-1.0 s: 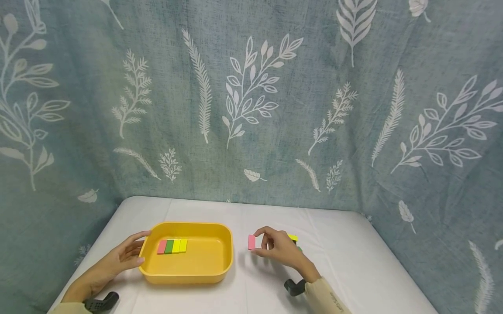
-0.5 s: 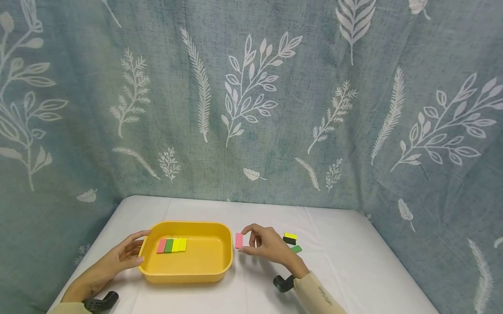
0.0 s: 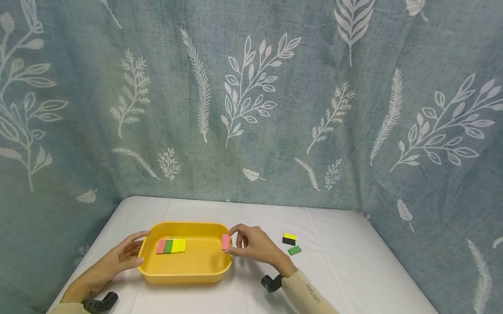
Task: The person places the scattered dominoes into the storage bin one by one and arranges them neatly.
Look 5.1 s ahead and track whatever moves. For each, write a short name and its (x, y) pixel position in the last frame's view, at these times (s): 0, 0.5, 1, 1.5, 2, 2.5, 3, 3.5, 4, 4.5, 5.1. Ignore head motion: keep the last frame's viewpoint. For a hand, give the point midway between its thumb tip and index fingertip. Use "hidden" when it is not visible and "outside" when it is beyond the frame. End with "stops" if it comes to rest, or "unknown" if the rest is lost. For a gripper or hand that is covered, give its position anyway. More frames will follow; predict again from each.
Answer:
pink domino: (226, 242) (210, 245) (196, 249) (180, 255) (169, 259) (161, 260) stops
right hand: (234, 241) (220, 244) (206, 247) (192, 252) (181, 257) (172, 258) (170, 257) (170, 257) (170, 257) (169, 257) (183, 244)

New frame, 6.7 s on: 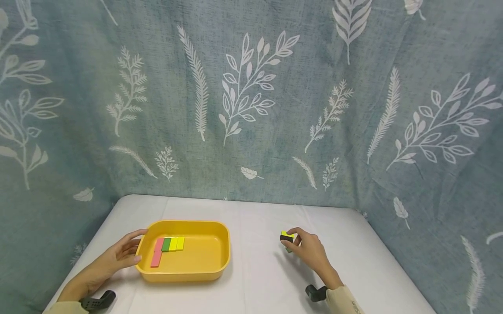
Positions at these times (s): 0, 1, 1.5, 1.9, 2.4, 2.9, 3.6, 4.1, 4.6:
green domino: hidden (292, 248) (294, 247) (295, 247) (294, 246) (294, 244) (280, 238) (270, 235) (259, 230)
right hand: (289, 235) (300, 243) (298, 246) (301, 246) (301, 245) (300, 243) (287, 238) (277, 234) (266, 230)

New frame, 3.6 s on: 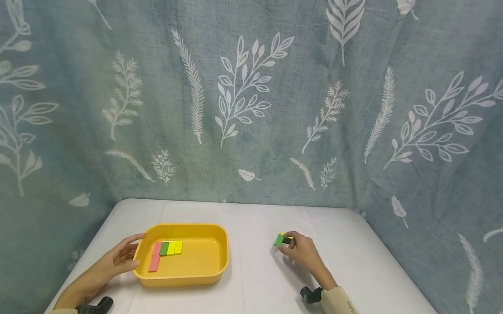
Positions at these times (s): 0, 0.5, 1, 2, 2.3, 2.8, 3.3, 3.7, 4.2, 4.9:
green domino: (279, 240) (268, 236) (257, 232) (240, 230) (233, 231) (221, 232) (209, 236) (200, 239) (187, 243) (178, 253)
right hand: (286, 239) (275, 235) (264, 231) (248, 229) (242, 230) (229, 231) (218, 234) (209, 237) (198, 241) (189, 250)

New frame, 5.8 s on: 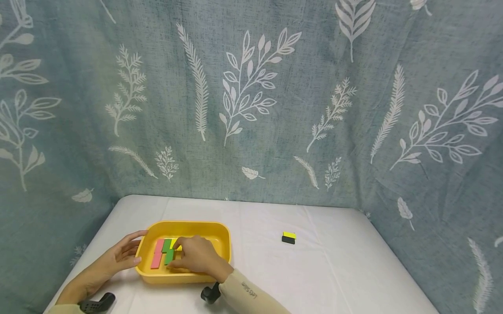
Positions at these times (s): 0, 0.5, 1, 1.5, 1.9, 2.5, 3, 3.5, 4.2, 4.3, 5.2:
right hand: (180, 255) (176, 255) (175, 255) (176, 252) (192, 237) (227, 226) (270, 222) (297, 233) (300, 235) stops

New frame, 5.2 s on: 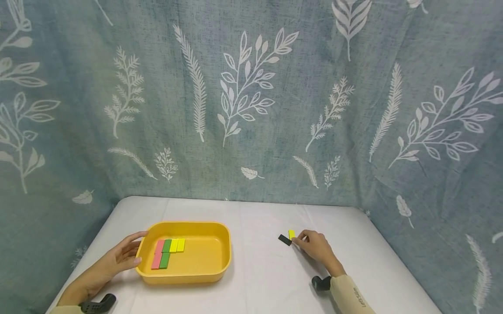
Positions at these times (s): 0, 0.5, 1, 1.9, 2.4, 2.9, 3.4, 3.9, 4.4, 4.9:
yellow domino: (292, 235) (292, 235) (292, 235) (293, 233) (285, 230) (275, 229) (265, 227) (253, 226) (241, 228) (229, 231)
right hand: (300, 237) (297, 233) (298, 234) (299, 232) (290, 229) (282, 227) (271, 226) (260, 225) (248, 227) (237, 230)

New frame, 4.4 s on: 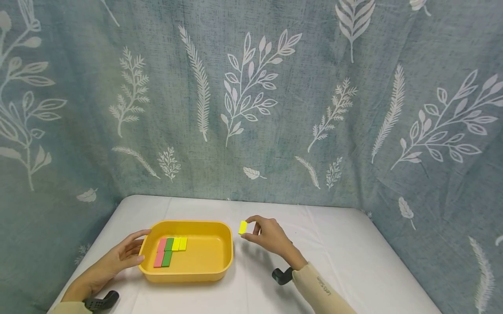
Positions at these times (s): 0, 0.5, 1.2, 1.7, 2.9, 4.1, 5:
yellow domino: (243, 228) (231, 230) (216, 234) (208, 237) (186, 252) (175, 257) (173, 258)
right hand: (250, 227) (239, 229) (225, 232) (217, 236) (197, 250) (185, 254) (184, 255)

